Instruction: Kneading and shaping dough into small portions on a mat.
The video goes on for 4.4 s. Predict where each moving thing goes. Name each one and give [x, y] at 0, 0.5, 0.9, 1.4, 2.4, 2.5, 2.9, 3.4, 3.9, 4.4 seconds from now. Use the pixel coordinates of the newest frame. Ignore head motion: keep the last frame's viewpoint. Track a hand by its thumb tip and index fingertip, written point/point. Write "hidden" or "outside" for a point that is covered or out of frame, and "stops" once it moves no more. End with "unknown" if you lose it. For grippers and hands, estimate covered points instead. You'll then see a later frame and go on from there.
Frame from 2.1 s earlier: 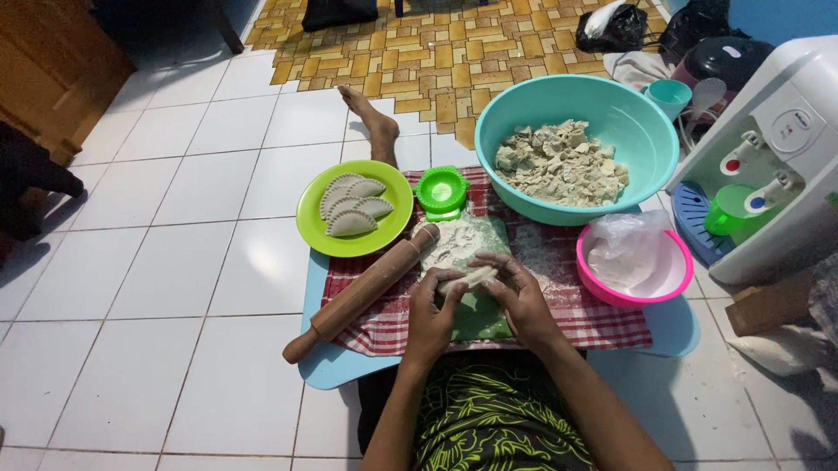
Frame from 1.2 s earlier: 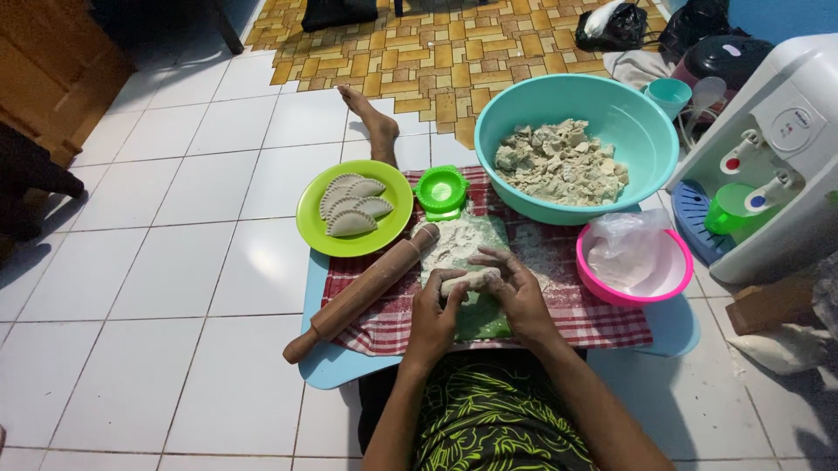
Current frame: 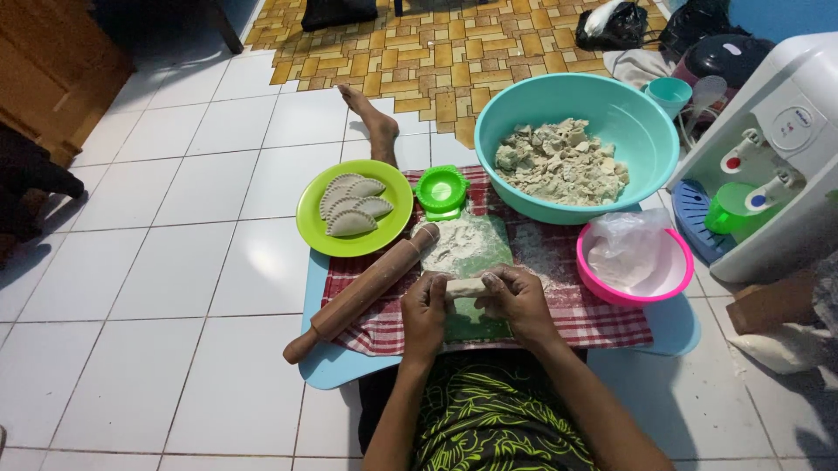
left hand: [440, 275]/[456, 298] [466, 287]/[460, 271] [451, 275]/[459, 276] [450, 279]/[454, 299] [457, 283]/[455, 281] [472, 288]/[463, 281] [468, 286]/[464, 301] [467, 288]/[464, 282] [468, 288]/[460, 272] [466, 289]/[471, 289]
right hand: [490, 275]/[478, 278] [479, 282]/[476, 267] [480, 281]/[479, 266] [487, 274]/[484, 290] [475, 284]/[479, 282] [476, 282]/[484, 275] [483, 278]/[485, 272] [477, 288]/[479, 268] stops

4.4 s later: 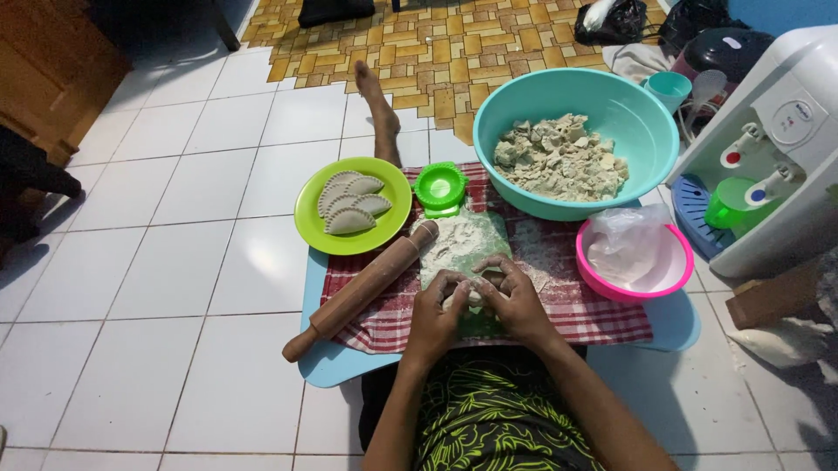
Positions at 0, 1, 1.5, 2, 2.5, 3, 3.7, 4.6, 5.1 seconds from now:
small piece of pale dough: [471, 296] [472, 283] [465, 283] [465, 263] [468, 266] [469, 284] [462, 265] [464, 283] [465, 295]
left hand: [465, 286]/[471, 286] [450, 274]/[456, 287] [435, 274]/[445, 296] [448, 272]/[440, 254] [440, 267]/[450, 264] [436, 268]/[444, 299] [444, 271]/[430, 255] [464, 281]/[453, 270] [485, 292]/[452, 254]
right hand: [480, 282]/[477, 270] [472, 287]/[471, 271] [494, 266]/[493, 286] [491, 271]/[489, 249] [498, 265]/[493, 258] [506, 261]/[502, 280] [492, 273]/[496, 250] [481, 282]/[472, 270] [475, 291]/[467, 276]

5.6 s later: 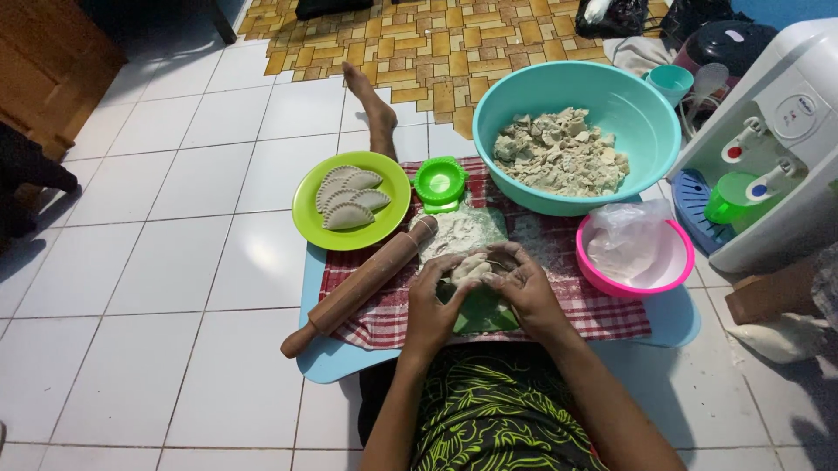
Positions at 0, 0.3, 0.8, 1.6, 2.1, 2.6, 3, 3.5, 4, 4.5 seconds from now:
small piece of pale dough: [471, 270] [468, 274] [471, 270] [468, 273] [471, 276] [473, 287] [475, 274] [470, 277] [469, 285] [476, 280]
left hand: [482, 283]/[466, 259] [471, 280]/[466, 262] [478, 282]/[459, 253] [467, 284]/[467, 267] [465, 279]/[462, 273] [464, 277]/[464, 297] [469, 278]/[463, 263] [477, 281]/[471, 268] [475, 282]/[468, 290] [477, 293]/[469, 271]
right hand: [484, 279]/[488, 249] [478, 287]/[475, 257] [479, 281]/[478, 256] [480, 282]/[476, 258] [482, 282]/[478, 269] [483, 272]/[479, 260] [491, 270]/[484, 250] [476, 287]/[477, 259] [482, 284]/[477, 260] [485, 279]/[484, 272]

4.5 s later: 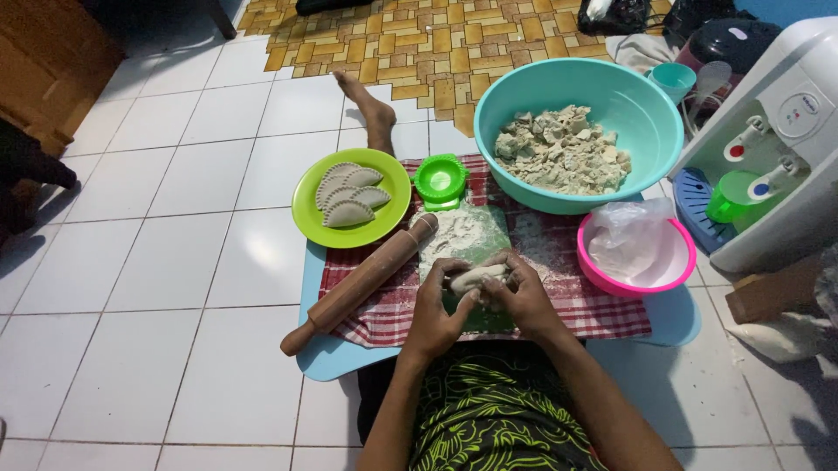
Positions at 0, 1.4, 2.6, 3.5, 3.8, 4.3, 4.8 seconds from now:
left hand: [478, 291]/[470, 268] [469, 278]/[455, 260] [477, 283]/[467, 266] [471, 280]/[469, 292] [468, 284]/[466, 282] [471, 279]/[465, 270] [465, 276]/[460, 268]
right hand: [486, 276]/[485, 270] [479, 284]/[479, 270] [484, 282]/[479, 255] [481, 278]/[477, 280] [478, 277]/[471, 275] [480, 279]/[481, 255] [471, 292]/[470, 266]

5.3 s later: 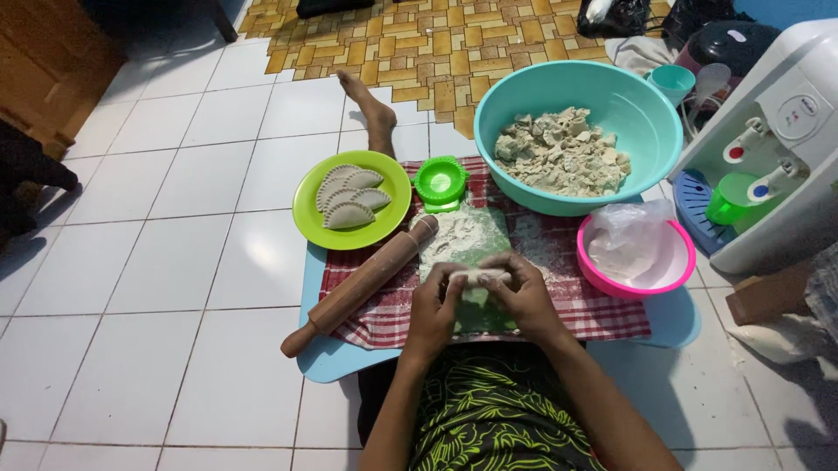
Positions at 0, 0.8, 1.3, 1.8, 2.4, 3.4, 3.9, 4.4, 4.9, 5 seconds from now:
small piece of pale dough: [478, 276] [465, 267] [469, 275] [466, 275] [466, 270] [469, 281] [469, 268] [466, 264] [469, 263] [470, 273]
left hand: [465, 276]/[470, 278] [471, 275]/[450, 248] [471, 278]/[468, 271] [456, 272]/[460, 274] [465, 275]/[457, 265] [448, 269]/[453, 293] [454, 269]/[450, 269] [443, 267]/[440, 258] [441, 265]/[440, 257] [437, 265]/[444, 270]
right hand: [486, 276]/[482, 263] [484, 281]/[479, 258] [483, 271]/[479, 265] [480, 275]/[476, 262] [483, 276]/[482, 260] [491, 270]/[488, 278] [493, 263]/[489, 256] [496, 264]/[494, 257] [501, 261]/[500, 254] [505, 259]/[501, 260]

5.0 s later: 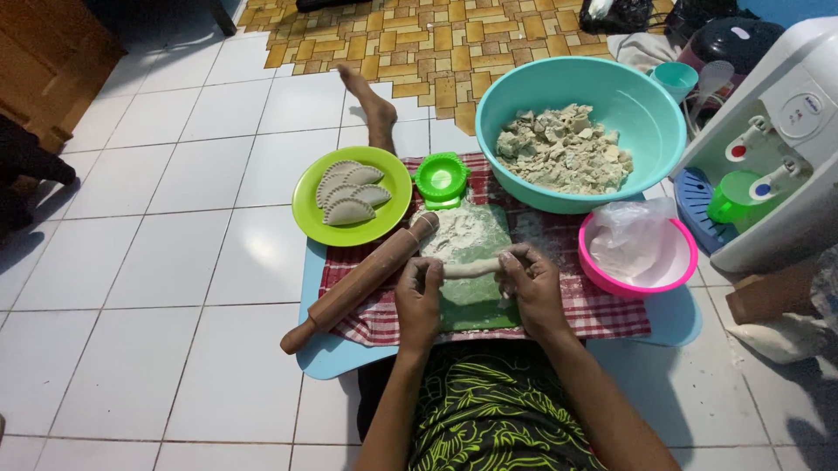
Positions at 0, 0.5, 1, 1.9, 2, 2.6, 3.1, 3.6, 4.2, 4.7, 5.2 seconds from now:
left hand: [437, 262]/[444, 266] [450, 264]/[444, 250] [443, 262]/[445, 252] [433, 260]/[440, 267] [437, 264]/[434, 257] [441, 262]/[434, 267] [467, 270]/[457, 261] [470, 277]/[458, 260] [464, 275]/[459, 265] [453, 270]/[452, 274] [449, 267]/[447, 264]
right hand: [506, 256]/[501, 257] [496, 263]/[497, 245] [502, 260]/[499, 250] [512, 257]/[507, 256] [510, 255]/[510, 249] [495, 270]/[496, 254] [499, 265]/[501, 250] [489, 273]/[489, 257] [491, 274]/[489, 265] [496, 264]/[492, 274] [496, 268]/[491, 259]

